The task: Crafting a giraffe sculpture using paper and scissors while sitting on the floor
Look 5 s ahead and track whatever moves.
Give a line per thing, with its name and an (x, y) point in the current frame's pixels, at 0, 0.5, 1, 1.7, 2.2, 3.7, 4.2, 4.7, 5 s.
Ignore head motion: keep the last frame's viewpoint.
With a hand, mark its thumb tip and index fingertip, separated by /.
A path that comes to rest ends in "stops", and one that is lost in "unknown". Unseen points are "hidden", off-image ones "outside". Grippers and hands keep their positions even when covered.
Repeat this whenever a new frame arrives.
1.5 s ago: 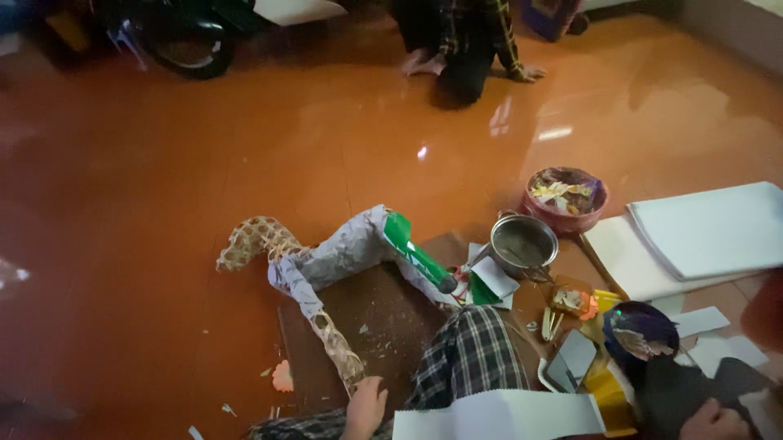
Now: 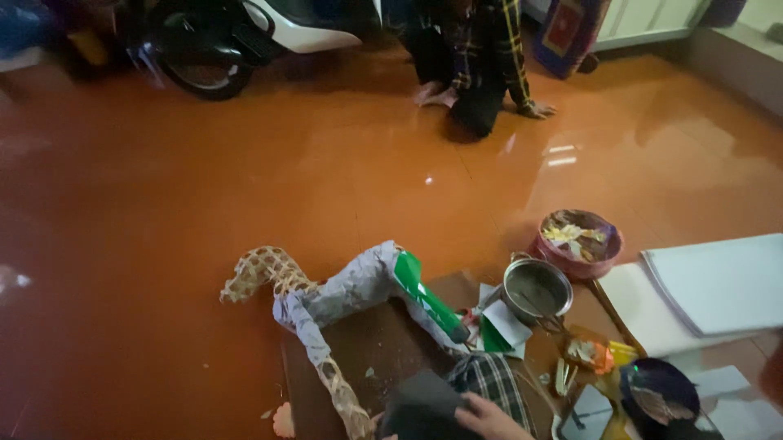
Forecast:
dark gray paper sheet: (425, 408) (395, 426) outside (391, 439) (335, 436) (344, 419) (350, 407) (335, 405) (330, 413)
right hand: (459, 407)/(452, 401) (424, 414)/(418, 394) (411, 420)/(403, 397) (430, 406)/(418, 383) (385, 430)/(368, 428) (330, 390)/(338, 401) outside (328, 386)/(334, 383) (312, 369)/(317, 354)

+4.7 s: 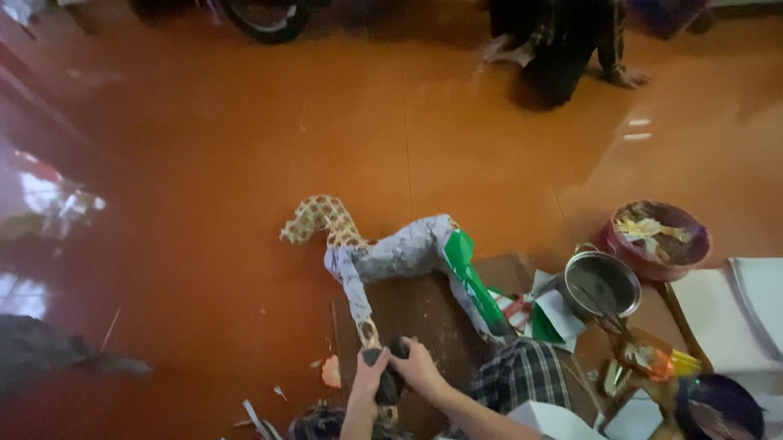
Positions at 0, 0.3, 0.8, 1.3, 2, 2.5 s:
left hand: (386, 347)/(371, 349) (380, 342)/(363, 350) (385, 345)/(362, 345) (380, 357)/(363, 348) (381, 352)/(354, 354) (379, 349)/(356, 352)
right hand: (384, 354)/(388, 351) (371, 337)/(374, 321) (349, 323)/(361, 301) (444, 432)/(441, 399) outside/(469, 435) (463, 419)/(458, 415)

